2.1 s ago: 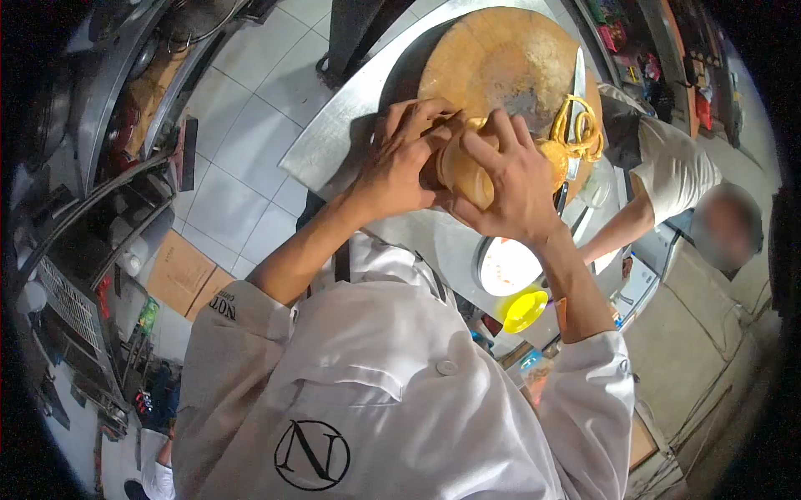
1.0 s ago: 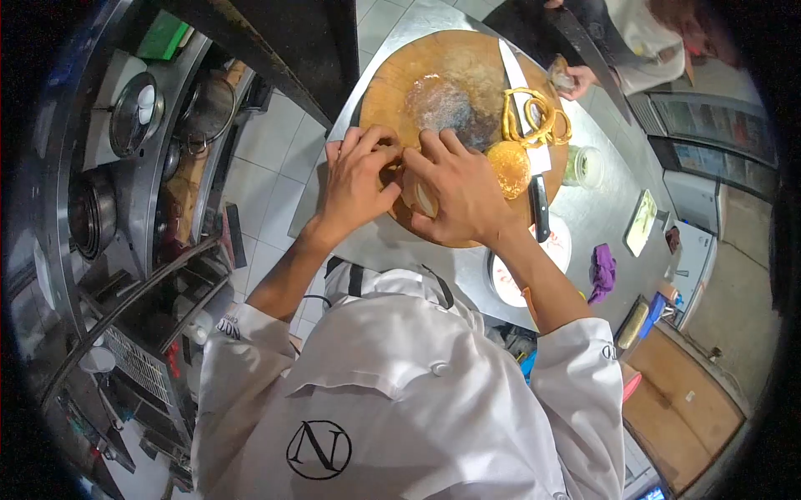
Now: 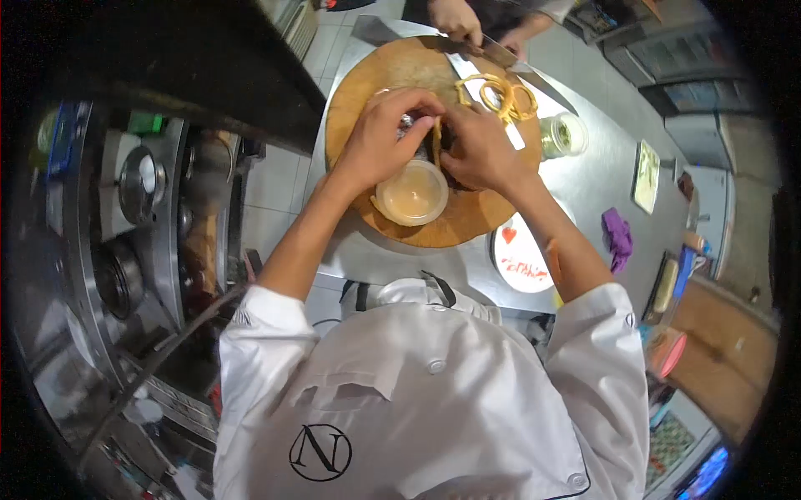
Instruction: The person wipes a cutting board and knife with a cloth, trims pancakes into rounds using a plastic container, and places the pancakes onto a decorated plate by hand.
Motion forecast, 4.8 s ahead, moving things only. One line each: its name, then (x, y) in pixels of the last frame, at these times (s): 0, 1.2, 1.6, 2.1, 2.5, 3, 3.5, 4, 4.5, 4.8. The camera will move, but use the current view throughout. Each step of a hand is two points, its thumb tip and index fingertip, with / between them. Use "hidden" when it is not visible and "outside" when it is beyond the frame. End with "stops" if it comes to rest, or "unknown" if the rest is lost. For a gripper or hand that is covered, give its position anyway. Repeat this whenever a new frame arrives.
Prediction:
clear plastic container: (412, 192) (420, 192) (416, 193) (417, 181) (425, 87) stops
round golden pancake: hidden hidden hidden hidden (414, 194) (403, 201) (437, 222) (457, 233) (506, 201) (477, 159)
long pancake trimming strip: (437, 140) (521, 317) (499, 114) (462, 92) hidden hidden hidden hidden hidden hidden
small pancake scrap: hidden hidden hidden hidden hidden (390, 198) (400, 214) (413, 205) (408, 169) (405, 150)
left hand: (431, 126)/(435, 112) (425, 209)/(424, 140) (427, 220)/(425, 141) (430, 208)/(422, 129) (447, 105)/(418, 40) (385, 131)/(374, 106) (394, 205)/(406, 206) (415, 216)/(414, 202) (432, 163)/(422, 144) (470, 149)/(456, 132)
right hand: (445, 144)/(435, 111) (541, 320)/(543, 306) (517, 119)/(524, 104) (528, 166)/(526, 147) (434, 205)/(435, 179) (412, 205)/(415, 174) (430, 220)/(443, 201) (452, 226)/(467, 209) (507, 187)/(508, 175) (507, 166)/(515, 143)

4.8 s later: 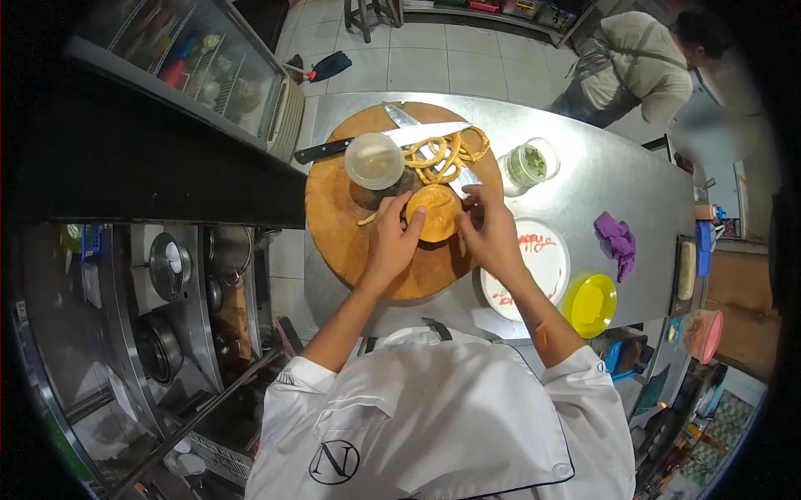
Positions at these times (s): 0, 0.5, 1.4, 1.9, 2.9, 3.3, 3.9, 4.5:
round golden pancake: (433, 212) (433, 214) (491, 258) (439, 216) hidden hidden hidden hidden
round golden pancake: hidden hidden (436, 212) (395, 210) (433, 227) (421, 242) (414, 243) (339, 246)
left hand: (422, 205)/(410, 192) (432, 202)/(420, 185) (431, 212)/(417, 195) (389, 202)/(385, 182) (427, 219)/(421, 202) (402, 247)/(396, 225) (400, 246)/(391, 228) (338, 244)/(329, 227)
right hand: (461, 211)/(465, 187) (446, 221)/(463, 197) (503, 241)/(505, 238) (454, 198)/(460, 189) (442, 234)/(445, 216) (420, 270)/(443, 209) (411, 269)/(417, 215) (423, 260)/(432, 224)

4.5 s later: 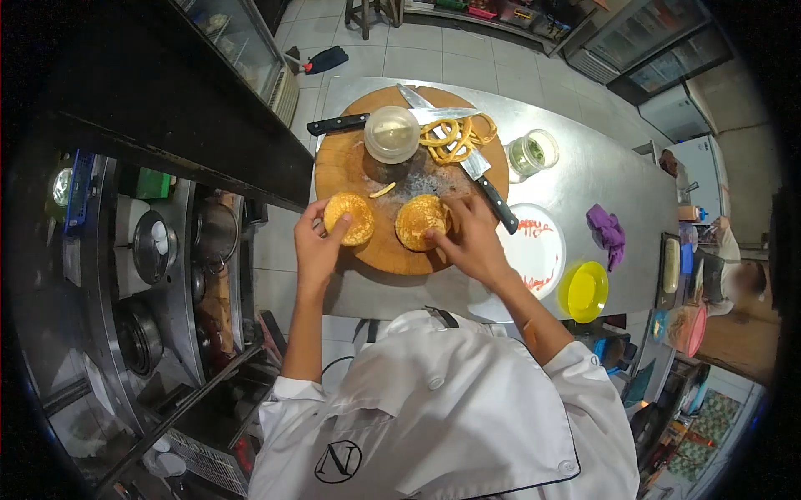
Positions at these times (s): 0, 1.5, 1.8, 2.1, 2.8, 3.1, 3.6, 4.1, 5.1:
round golden pancake: (348, 219) (371, 227) stops
round golden pancake: (423, 222) (440, 239) (526, 280) (558, 265) (525, 257) (525, 257) (527, 254) stops
left hand: (351, 212)/(341, 197) (358, 228)/(340, 208) (472, 283)/(471, 265) (540, 273)/(536, 267) (520, 259)/(514, 257) (518, 258)/(514, 255) (519, 259)/(516, 251) (526, 263)/(527, 248) (390, 228)/(352, 197)
right hand: (437, 232)/(446, 198) (447, 238)/(451, 221) (532, 276)/(529, 264) (568, 259)/(565, 249) (543, 255)/(542, 247) (541, 256)/(542, 247) (544, 253)/(546, 243) (544, 255)/(548, 244) (496, 259)/(490, 243)

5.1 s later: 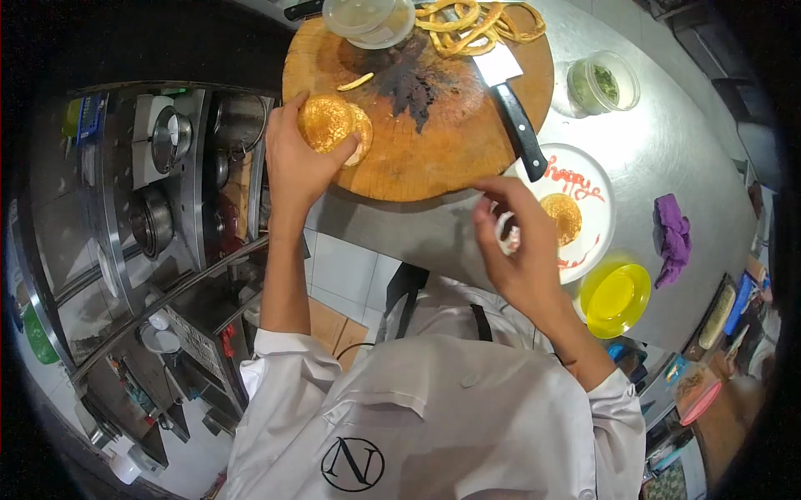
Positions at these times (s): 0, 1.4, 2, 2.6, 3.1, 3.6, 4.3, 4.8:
round golden pancake: (358, 135) (469, 208) (559, 235) (559, 220) (563, 220) (565, 220) stops
round golden pancake: (327, 125) (325, 127) (342, 127) (342, 127) (342, 127) (342, 127) (316, 130) (357, 163)
left hand: (353, 132)/(305, 88) (324, 114)/(313, 95) (551, 228)/(546, 218) (549, 215)/(544, 201) (548, 213)/(549, 198) (549, 239)/(559, 220) (322, 127)/(291, 112) (366, 160)/(345, 136)
right hand: (483, 212)/(479, 183) (493, 219)/(495, 199) (578, 241)/(579, 231) (579, 229)/(591, 215) (586, 229)/(599, 217) (585, 238)/(597, 222) (619, 251)/(636, 232) (600, 255)/(611, 232)

